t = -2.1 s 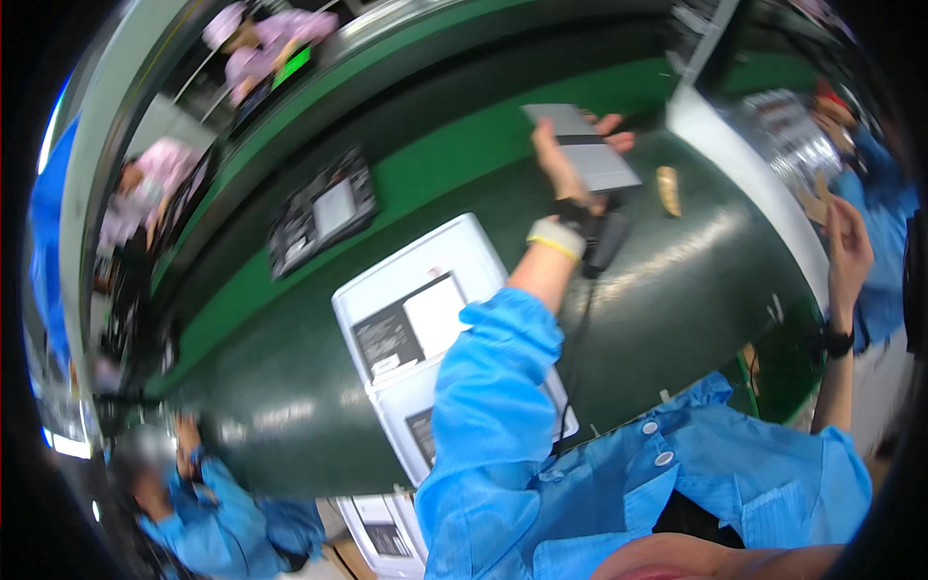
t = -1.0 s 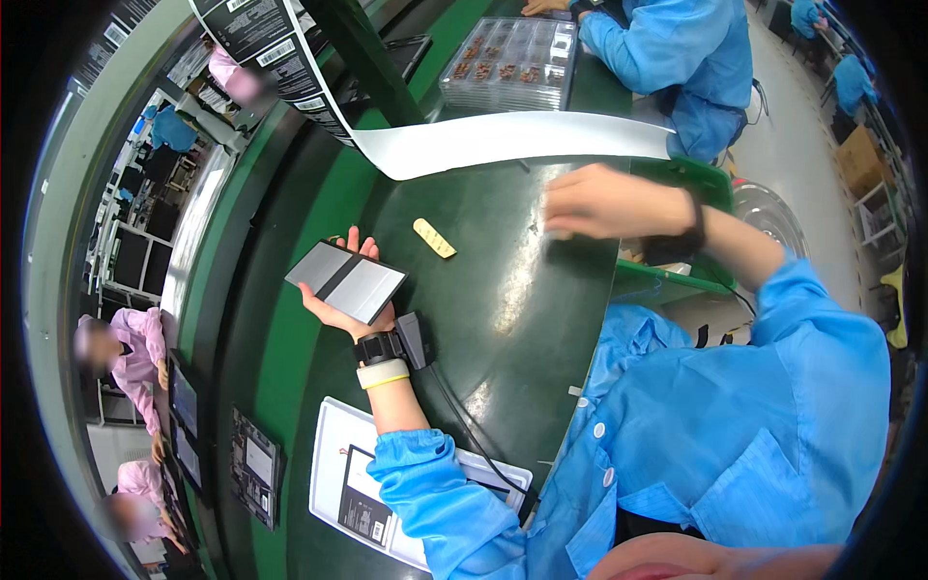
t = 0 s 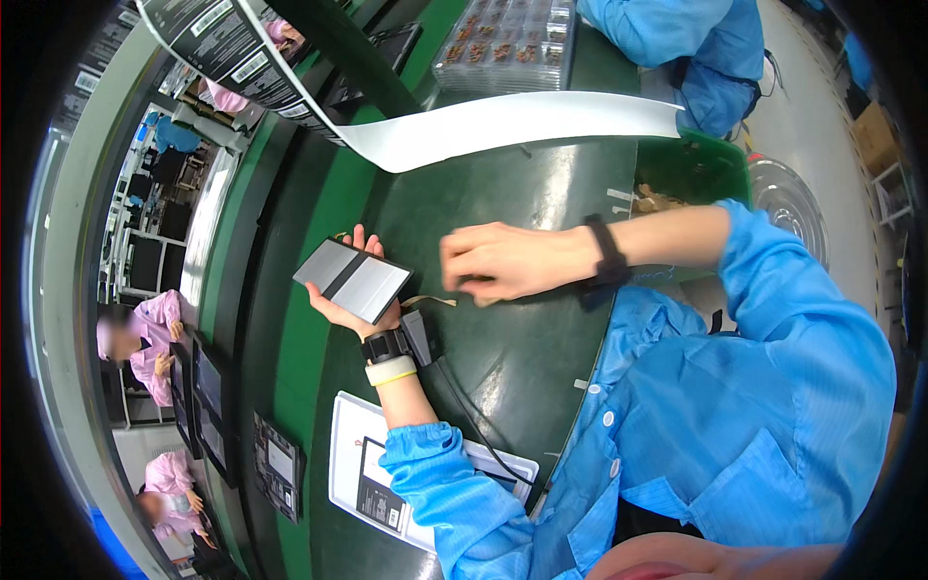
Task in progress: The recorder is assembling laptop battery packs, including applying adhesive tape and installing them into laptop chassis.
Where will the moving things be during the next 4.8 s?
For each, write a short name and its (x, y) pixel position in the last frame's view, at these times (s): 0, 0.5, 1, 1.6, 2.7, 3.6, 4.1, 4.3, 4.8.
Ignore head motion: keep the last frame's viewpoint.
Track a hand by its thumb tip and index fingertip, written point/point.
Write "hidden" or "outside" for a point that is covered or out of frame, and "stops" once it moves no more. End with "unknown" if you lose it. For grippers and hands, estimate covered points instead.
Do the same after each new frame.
flat black and silver battery pack: (352, 280) (352, 281) (352, 280) (335, 286) (495, 274) (525, 246) (538, 248) (539, 243) (526, 246)
black laptop chassis: (377, 61) (377, 61) (377, 61) (377, 61) (377, 61) (377, 61) (353, 71) (350, 66) (295, 171)
tan tape backing piece: (457, 275) (489, 294) (418, 302) (700, 182) hidden hidden hidden hidden hidden
thin tan tape backing strip: (429, 299) (429, 299) (406, 304) hidden hidden hidden hidden hidden hidden
left hand: (306, 281)/(341, 236) (307, 282)/(346, 235) (304, 282)/(347, 235) (291, 283)/(328, 236) (509, 309)/(472, 212) (311, 200)/(299, 193) (361, 148)/(316, 152) (342, 136)/(316, 145) (296, 263)/(282, 261)
right hand: (472, 293)/(459, 285) (507, 305)/(502, 291) (438, 313)/(438, 301) (697, 176)/(694, 169) (516, 217)/(498, 197) (579, 202)/(576, 195) (592, 205)/(592, 194) (593, 201)/(594, 192) (578, 191)/(576, 184)

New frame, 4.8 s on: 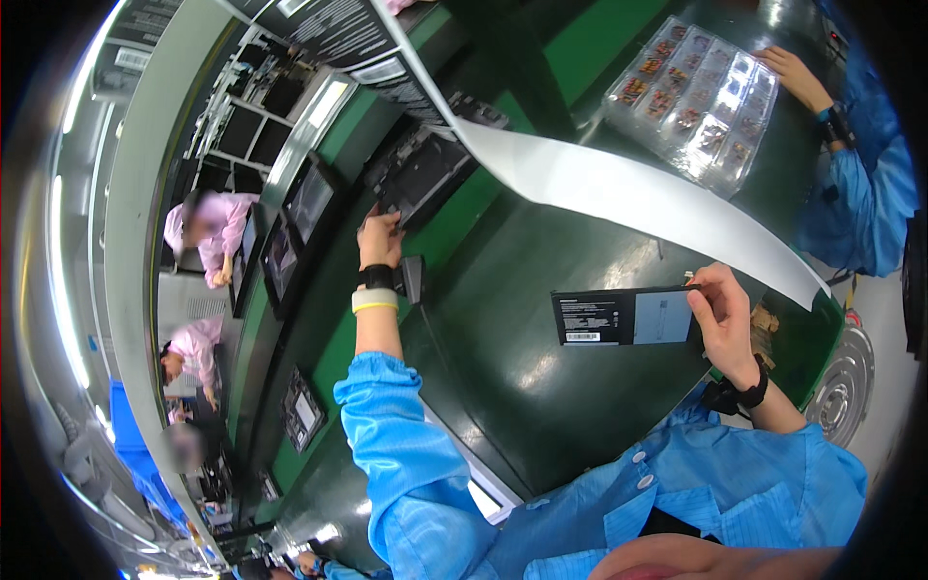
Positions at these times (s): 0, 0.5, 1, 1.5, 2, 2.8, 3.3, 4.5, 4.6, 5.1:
flat black and silver battery pack: (626, 318) (627, 331) (516, 276) (391, 233) (387, 259) (389, 260) (387, 260) (397, 267) (394, 270) (373, 304)
black laptop chassis: (432, 159) (414, 228) (390, 253) (365, 277) (369, 272) (367, 266) (366, 262) (373, 295) stops
white plastic tray with batteries: (457, 471) (457, 471) (457, 471) (457, 471) (457, 471) (457, 471) (457, 471) (457, 471) (457, 471) (435, 435)
left hand: (404, 207)/(390, 195) (396, 251)/(386, 254) (411, 245)/(408, 248) (394, 276)/(368, 251) (402, 313)/(359, 258) (401, 318)/(372, 264) (402, 311)/(376, 269) (416, 285)/(380, 263) (415, 290)/(377, 266) (368, 425)/(367, 448)
right hand: (697, 294)/(699, 285) (693, 289)/(695, 283) (578, 206)/(578, 198) (405, 168)/(400, 154) (414, 196)/(419, 183) (450, 240)/(410, 196) (446, 242)/(412, 211) (444, 252)/(411, 224) (444, 255)/(409, 228) (508, 331)/(478, 309)

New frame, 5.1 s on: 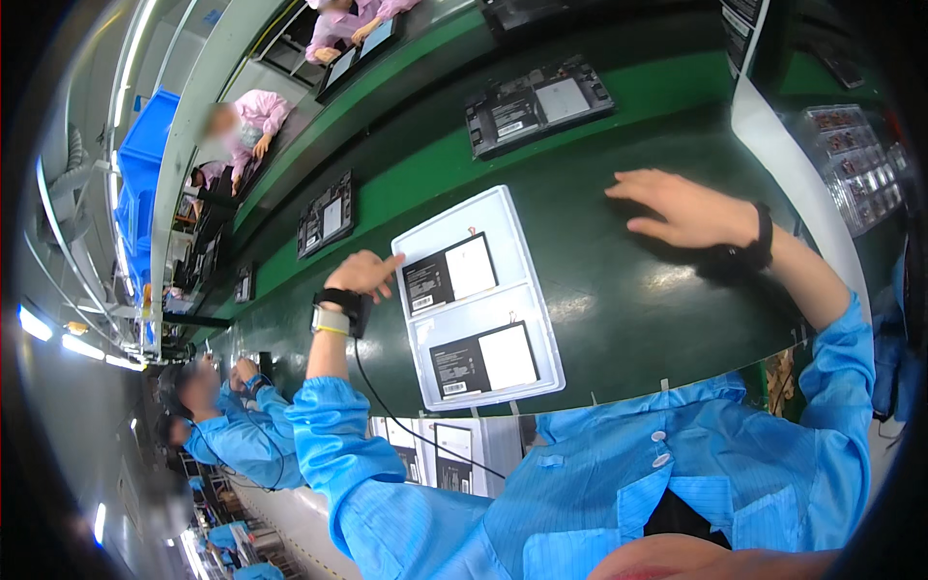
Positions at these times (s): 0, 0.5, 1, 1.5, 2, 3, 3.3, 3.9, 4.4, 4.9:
white plastic tray with batteries: (477, 300) (602, 273) (615, 260) stops
left hand: (404, 256)/(385, 283) (523, 248)/(513, 274) (485, 171)/(494, 200) (484, 172)/(493, 201) (488, 175)/(496, 204) (484, 179)/(493, 208) (480, 180)/(489, 208) (499, 178)/(508, 205) (501, 177)/(509, 204) (483, 186)/(490, 215)
right hand: (638, 226)/(618, 190) (671, 233)/(656, 184) (684, 173)/(675, 131) (696, 170)/(705, 193) (685, 187)/(699, 203) (681, 192)/(697, 207) (680, 190)/(697, 203) (692, 185)/(709, 201) (692, 184)/(710, 199) (678, 194)/(691, 204)

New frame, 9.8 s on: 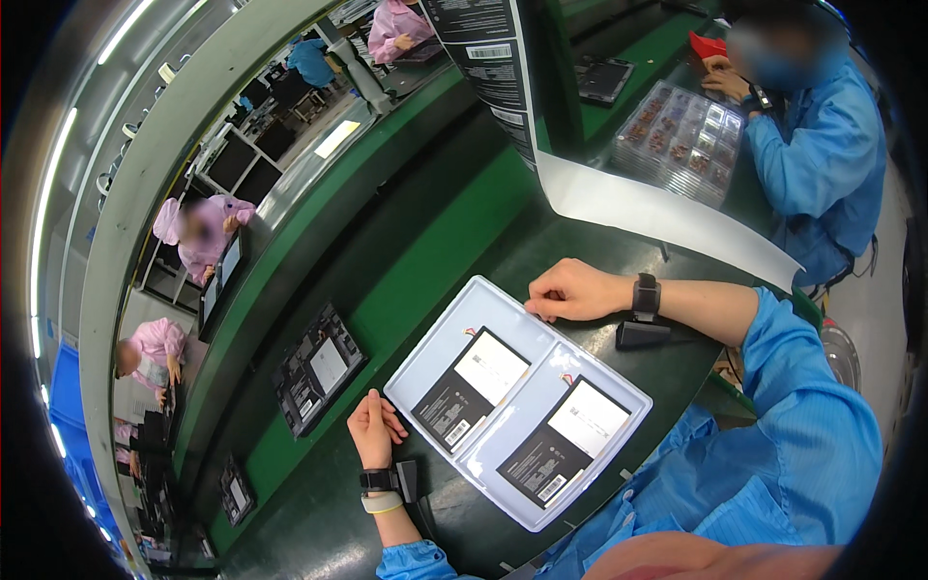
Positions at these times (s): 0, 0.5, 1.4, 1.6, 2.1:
long label backing strip: (570, 190) (578, 190) (588, 216) stops
right hand: (530, 301)/(548, 307) (558, 192)/(563, 184) (580, 192)/(583, 191) stops

